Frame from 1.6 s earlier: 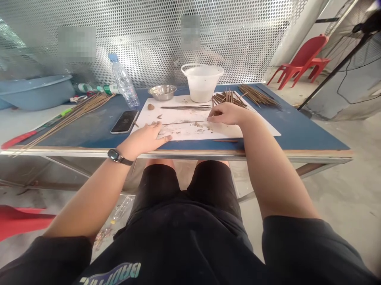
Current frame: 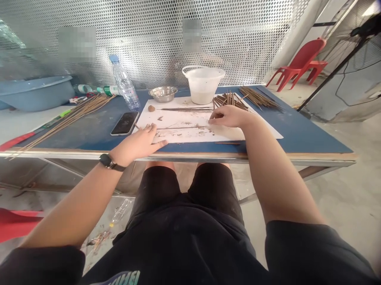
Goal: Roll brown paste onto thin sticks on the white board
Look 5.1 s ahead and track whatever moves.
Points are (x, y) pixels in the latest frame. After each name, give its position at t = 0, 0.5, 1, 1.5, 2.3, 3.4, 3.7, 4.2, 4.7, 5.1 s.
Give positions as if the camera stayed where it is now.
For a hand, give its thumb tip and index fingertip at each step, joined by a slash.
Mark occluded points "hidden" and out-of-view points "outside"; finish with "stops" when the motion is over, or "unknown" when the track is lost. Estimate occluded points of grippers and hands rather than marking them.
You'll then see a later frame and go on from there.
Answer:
left hand: (165, 141)/(155, 124) (166, 134)/(157, 122) (150, 129)/(152, 129) (152, 127)/(152, 127) (154, 128)/(156, 129) (154, 129)/(155, 130) (154, 130)/(155, 130) (150, 133)/(151, 131) (144, 130)/(146, 133) (147, 129)/(148, 135)
right hand: (210, 123)/(212, 123) (210, 124)/(212, 124) (208, 124)/(210, 125) (207, 123)/(206, 125) (208, 121)/(206, 124) (210, 125)/(208, 125) (208, 124)/(207, 125) (210, 117)/(207, 122) (151, 138)/(156, 136) (143, 142)/(155, 130)

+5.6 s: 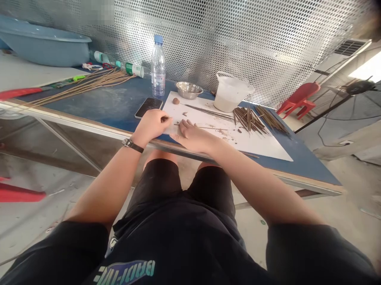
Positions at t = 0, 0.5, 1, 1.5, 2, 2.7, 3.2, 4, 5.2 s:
thin paste-coated stick: (201, 127) (200, 125) (201, 127) (200, 127) (199, 124) (196, 124) (205, 125) (205, 123) (199, 115)
left hand: (172, 120)/(168, 127) (172, 121)/(167, 127) (171, 117)/(163, 125) (168, 121)/(169, 126) (169, 119)/(168, 124) (170, 120)/(170, 121) (193, 137)/(190, 126) (196, 127)/(193, 117) (220, 120)/(214, 125)
right hand: (167, 134)/(177, 123) (167, 131)/(176, 121) (175, 129)/(180, 119) (165, 134)/(177, 122) (158, 129)/(177, 117) (193, 110)/(197, 106) (232, 125)/(227, 124) (228, 124)/(224, 127) (221, 121)/(223, 123)

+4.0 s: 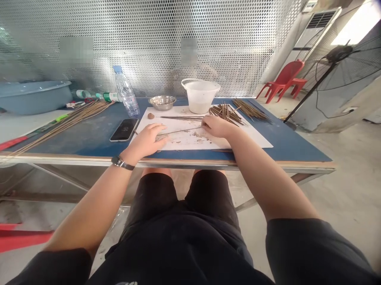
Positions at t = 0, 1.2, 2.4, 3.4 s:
thin paste-coated stick: (180, 131) (172, 125) (187, 121) (193, 119)
left hand: (169, 137)/(168, 128) (193, 125)/(190, 130) (191, 122)/(190, 120) (159, 94)/(173, 99)
right hand: (204, 126)/(202, 129) (195, 125)/(197, 127) (198, 125)/(200, 129) (241, 89)/(239, 97)

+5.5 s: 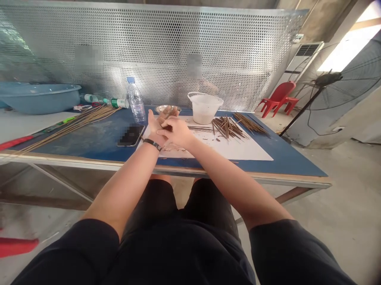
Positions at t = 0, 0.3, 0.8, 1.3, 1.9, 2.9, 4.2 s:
thin paste-coated stick: hidden hidden hidden hidden (188, 123) (188, 124) (181, 127)
left hand: (152, 104)/(170, 104) (155, 106)/(171, 104) (164, 97)/(178, 101) (173, 107)/(182, 117) (192, 122)/(185, 127) (176, 115)/(174, 120) (159, 125)/(158, 125)
right hand: (157, 132)/(165, 132) (164, 124)/(170, 129) (164, 120)/(175, 118) (176, 126)/(177, 130) (183, 121)/(192, 122) (202, 121)/(201, 123) (198, 131)/(199, 133)

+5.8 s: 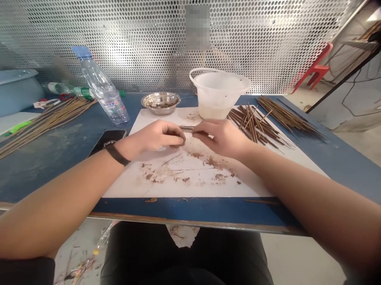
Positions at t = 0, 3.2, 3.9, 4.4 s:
long strip of brown paste: (258, 201) (242, 209) (194, 137) (163, 87)
left hand: (186, 143)/(185, 145) (161, 108)/(158, 100) (146, 85)/(134, 104) (129, 79)/(132, 90)
right hand: (197, 134)/(192, 136) (237, 203)/(244, 209) (186, 129)/(190, 133) (158, 93)/(161, 90)

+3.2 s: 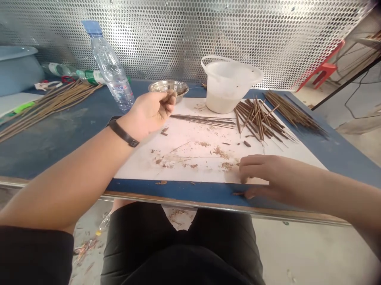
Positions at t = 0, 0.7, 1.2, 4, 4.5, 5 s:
long strip of brown paste: (245, 194) (203, 125) (171, 74) hidden hidden hidden
small brown paste scrap: (161, 182) (161, 182) (161, 182) (156, 185) (145, 60) hidden
left hand: (170, 95)/(168, 86) (157, 70)/(144, 88) (138, 61)/(141, 74) (166, 120)/(170, 119) (169, 123)/(166, 124) (169, 124)/(166, 121)
right hand: (241, 189)/(246, 195) (198, 116)/(200, 121) (166, 80)/(168, 78) (159, 184)/(163, 188) (145, 64)/(151, 75) (187, 96)/(193, 104)

